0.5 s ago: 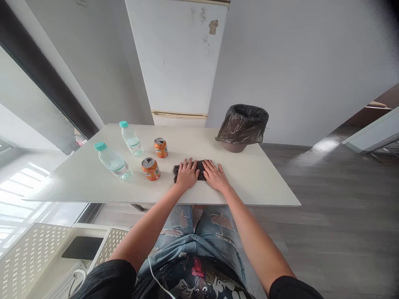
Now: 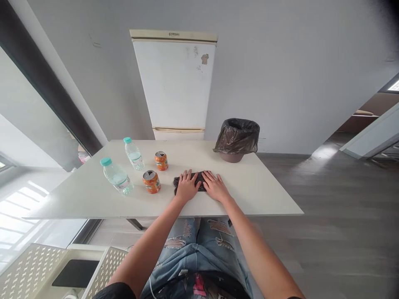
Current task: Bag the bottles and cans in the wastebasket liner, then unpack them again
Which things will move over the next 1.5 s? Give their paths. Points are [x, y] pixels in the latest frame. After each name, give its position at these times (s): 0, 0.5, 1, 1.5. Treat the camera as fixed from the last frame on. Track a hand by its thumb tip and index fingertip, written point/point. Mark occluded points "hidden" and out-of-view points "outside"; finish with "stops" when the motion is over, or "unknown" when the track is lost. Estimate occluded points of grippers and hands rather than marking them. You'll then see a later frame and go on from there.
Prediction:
folded black plastic bag: [193, 182] [193, 182] [195, 180] [200, 195]
left hand: [199, 182]/[197, 172] [199, 181]/[197, 171] [181, 192]/[182, 186] [185, 212]/[188, 196]
right hand: [204, 182]/[201, 173] [205, 181]/[202, 172] [209, 187]/[207, 182] [220, 219]/[215, 201]

